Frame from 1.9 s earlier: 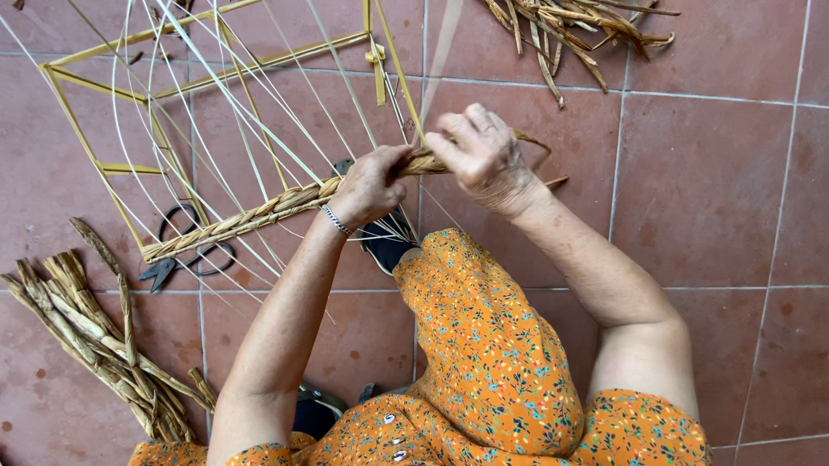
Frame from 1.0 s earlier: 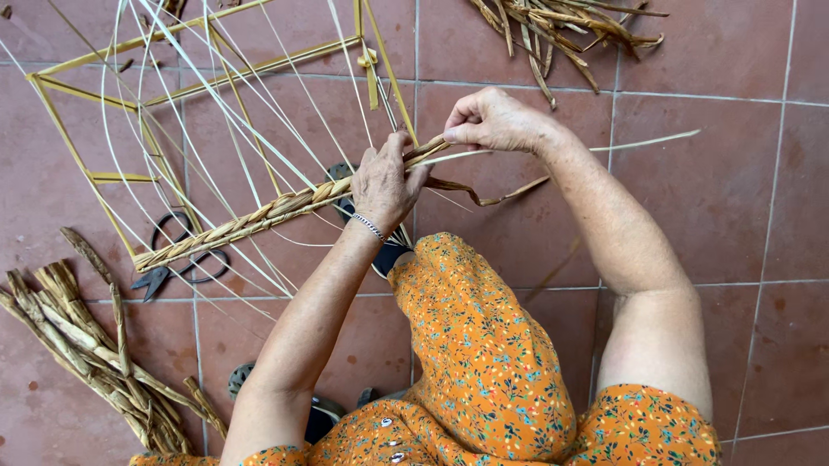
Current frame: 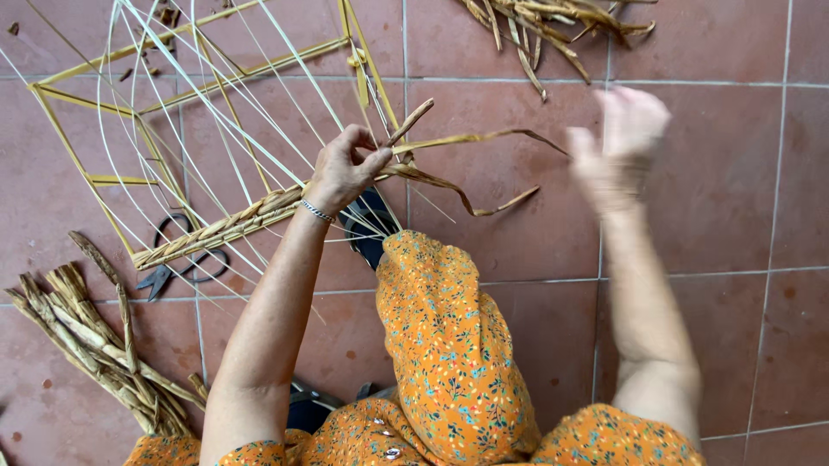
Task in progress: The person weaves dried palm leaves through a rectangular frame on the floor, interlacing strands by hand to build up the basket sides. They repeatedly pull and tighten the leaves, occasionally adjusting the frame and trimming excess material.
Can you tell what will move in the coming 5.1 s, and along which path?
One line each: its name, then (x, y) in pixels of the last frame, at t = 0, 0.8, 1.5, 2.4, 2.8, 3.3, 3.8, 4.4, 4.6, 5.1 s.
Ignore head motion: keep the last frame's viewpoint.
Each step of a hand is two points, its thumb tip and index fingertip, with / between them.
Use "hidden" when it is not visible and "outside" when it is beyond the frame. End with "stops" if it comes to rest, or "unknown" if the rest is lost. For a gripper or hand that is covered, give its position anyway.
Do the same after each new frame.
yellow rectangular basket frame with ribs and woven edge: (233, 142) (239, 143) (275, 143) (278, 142) (272, 140) (272, 144) (272, 144) (264, 139) (265, 141) (275, 146)
left hand: (384, 149)/(373, 150) (397, 155)/(385, 147) (327, 175)/(317, 163) (313, 204)/(305, 191) (317, 183)/(313, 160) (375, 239)/(355, 227) (373, 204)/(380, 207) (358, 208)/(365, 207) (354, 213)/(360, 217) (358, 232)/(352, 236)
right hand: (583, 135)/(601, 100) (413, 156)/(431, 158) (433, 153)/(441, 139) (344, 197)/(341, 180) (364, 190)/(365, 184) (403, 226)/(403, 212) (404, 232)/(399, 218) (386, 240)/(388, 227) (356, 251)/(357, 252) (397, 215)/(411, 211)

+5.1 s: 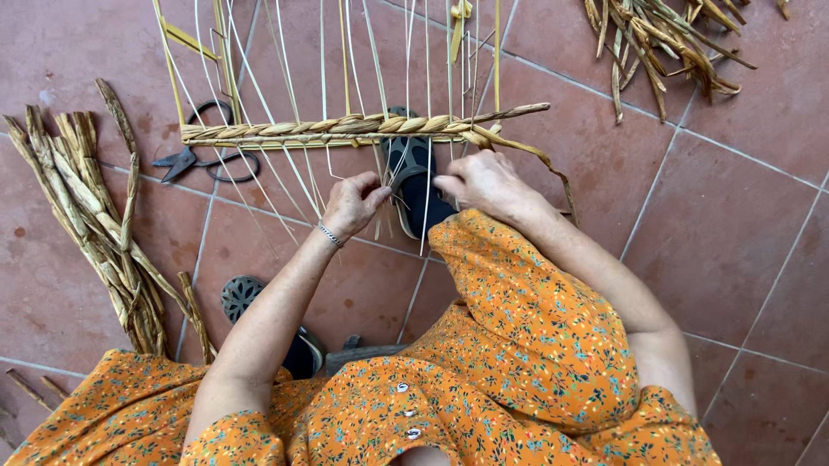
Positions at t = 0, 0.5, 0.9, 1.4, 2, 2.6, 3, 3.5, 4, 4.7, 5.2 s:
yellow rectangular basket frame with ribs and woven edge: (337, 71) (324, 62) (309, 58) (298, 56) (295, 54) (296, 46) (297, 50) (304, 53) (304, 51) stops
left hand: (388, 188)/(379, 190) (389, 181)/(383, 174) (447, 132)/(448, 101) (453, 117)/(454, 117) (456, 129)/(474, 106) (454, 120)/(439, 87) (480, 120)/(453, 135) (387, 142)/(386, 123) (387, 142)/(391, 125) (479, 106)/(488, 92) (429, 95)/(444, 119)
right hand: (437, 184)/(450, 185) (438, 187)/(448, 188) (498, 149)/(518, 102) (491, 145)/(497, 147) (480, 186)/(489, 170) (501, 83)/(503, 70) (500, 55)/(474, 51) (557, 88)/(541, 95) (575, 92)/(564, 98) (492, 126)/(500, 101) (489, 130)/(483, 132)

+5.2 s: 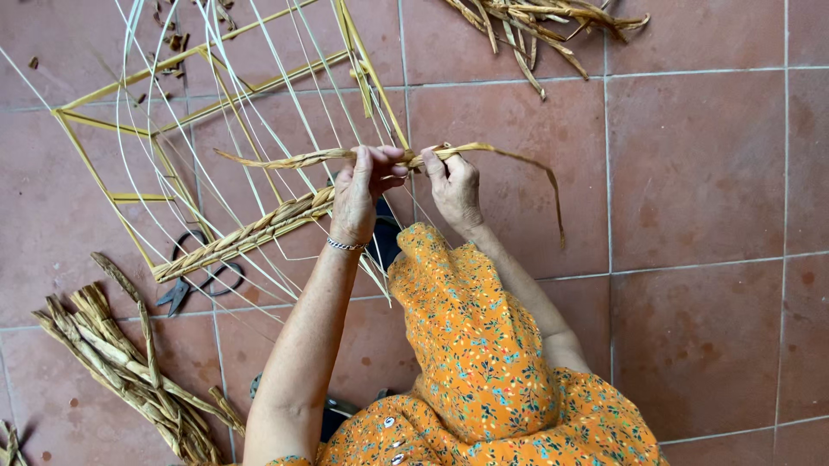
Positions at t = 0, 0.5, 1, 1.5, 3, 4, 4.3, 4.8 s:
left hand: (357, 150)/(380, 164) (352, 163)/(368, 183) (422, 219)/(425, 190) (388, 143)/(350, 110) (207, 283)/(221, 283) (374, 238)/(375, 231) (387, 161)/(387, 155) (394, 132)/(377, 142)
right hand: (428, 154)/(427, 156) (446, 145)/(438, 151) (401, 139)/(403, 144) (409, 116)/(388, 135) (401, 137)/(388, 124) (414, 141)/(406, 140) (417, 141)/(408, 135) (413, 145)/(406, 144)

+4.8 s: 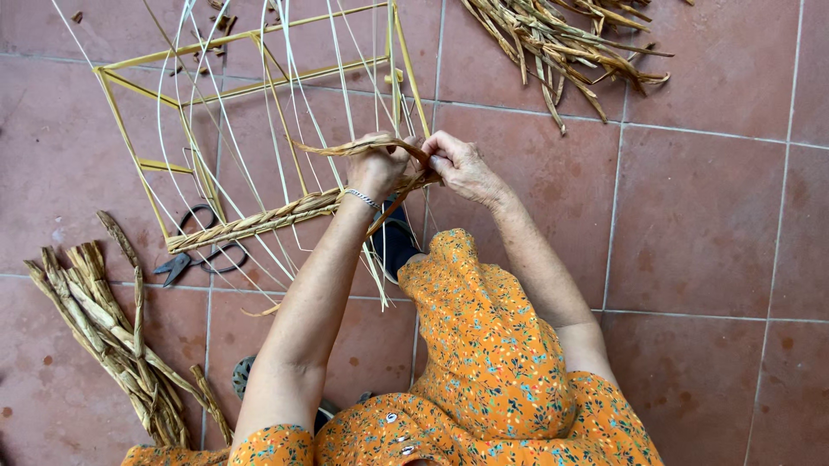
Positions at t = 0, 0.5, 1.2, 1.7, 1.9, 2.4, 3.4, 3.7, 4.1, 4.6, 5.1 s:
yellow rectangular basket frame with ribs and woven edge: (269, 136) (268, 136) (274, 135) (296, 132) (309, 124) (345, 100) (281, 126) (281, 126) (281, 126) (277, 134) (273, 138)
long dried palm leaf strand: (137, 272) (137, 272) (137, 272) (137, 272) (137, 272) (159, 291) (266, 211) (311, 218) (334, 198) (288, 207) (271, 207)
left hand: (416, 142)/(397, 149) (368, 170)/(402, 172) (368, 207)/(362, 204) (288, 219)/(272, 224) (273, 227)/(255, 212) (160, 286)/(148, 282) (269, 210)/(272, 202) (329, 223)/(330, 222) (303, 226)/(306, 227) (299, 205)/(291, 171) (394, 168)/(389, 166)
right hand: (432, 157)/(425, 155) (417, 155)/(419, 147) (419, 145)/(425, 149) (432, 142)/(438, 131) (441, 141)/(455, 104) (485, 114)/(489, 107) (380, 137)/(360, 125) (422, 99)/(419, 111) (498, 58)/(492, 72) (404, 158)/(412, 145) (432, 155)/(429, 145)

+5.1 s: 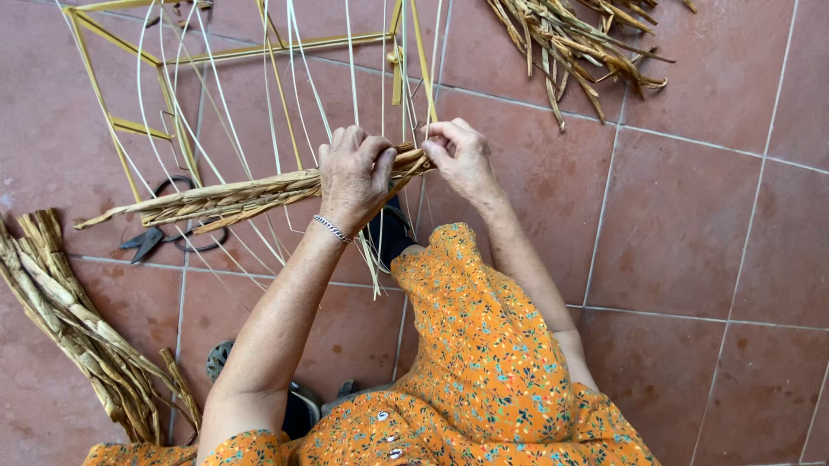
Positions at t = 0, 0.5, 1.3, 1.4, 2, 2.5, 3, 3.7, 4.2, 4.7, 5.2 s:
long dried palm leaf strand: (259, 185) (272, 187) (263, 177) (246, 181) (260, 180) (261, 189) (263, 191) (228, 199) (275, 179) (205, 144) (234, 89)
left hand: (392, 153)/(386, 150) (418, 153)/(409, 152) (341, 187)/(349, 179) (322, 161)/(324, 163) (387, 173)/(395, 160) (399, 109)/(396, 104) (380, 150)/(376, 123) (319, 191)/(323, 194) (283, 191)/(286, 177) (297, 152)/(305, 145) (387, 104)/(382, 100)
right hand: (430, 141)/(428, 131) (433, 163)/(436, 156) (416, 139)/(408, 135) (422, 142)/(410, 134) (419, 149)/(416, 145) (422, 142)/(419, 133) (406, 148)/(401, 145) (404, 132)/(412, 138) (401, 135)/(396, 121) (395, 158)/(388, 148) (406, 145)/(397, 136)

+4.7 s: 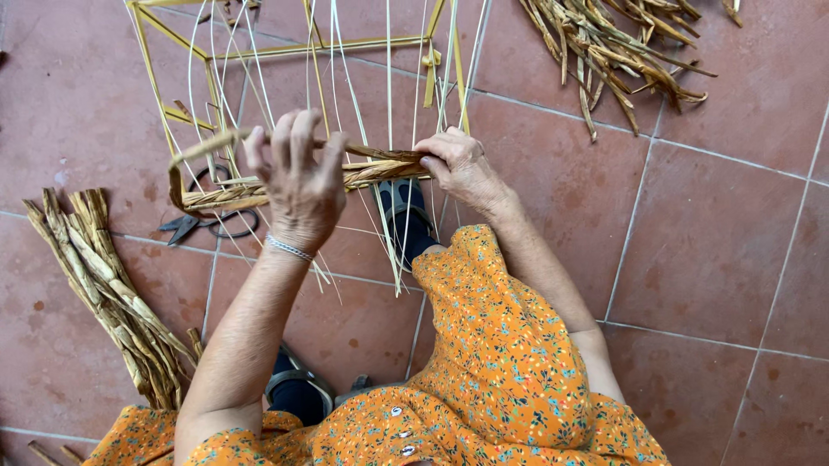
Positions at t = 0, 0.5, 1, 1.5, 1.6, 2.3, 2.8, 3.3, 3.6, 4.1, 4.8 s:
long dried palm leaf strand: (246, 135) (275, 84) (266, 148) (273, 214) (269, 234) (297, 173) (289, 174) (283, 169) (282, 170) (266, 185) (339, 205)
left hand: (329, 148)/(338, 141) (418, 106)/(414, 102) (372, 154)/(377, 131) (355, 196)/(345, 199) (358, 199)/(343, 203) (388, 199)/(364, 166) (330, 186)/(322, 183) (381, 183)/(394, 170) (380, 155)/(379, 141) (368, 129)/(374, 133) (342, 186)/(334, 165)
right hand: (423, 159)/(417, 149) (435, 147)/(426, 137) (414, 146)/(412, 146) (416, 139)/(419, 143) (419, 139)/(421, 143) (411, 139)/(403, 137) (412, 163)/(401, 147) (415, 148)/(410, 140) (415, 141)/(411, 139) (411, 149)/(408, 142) (395, 148)/(397, 150)

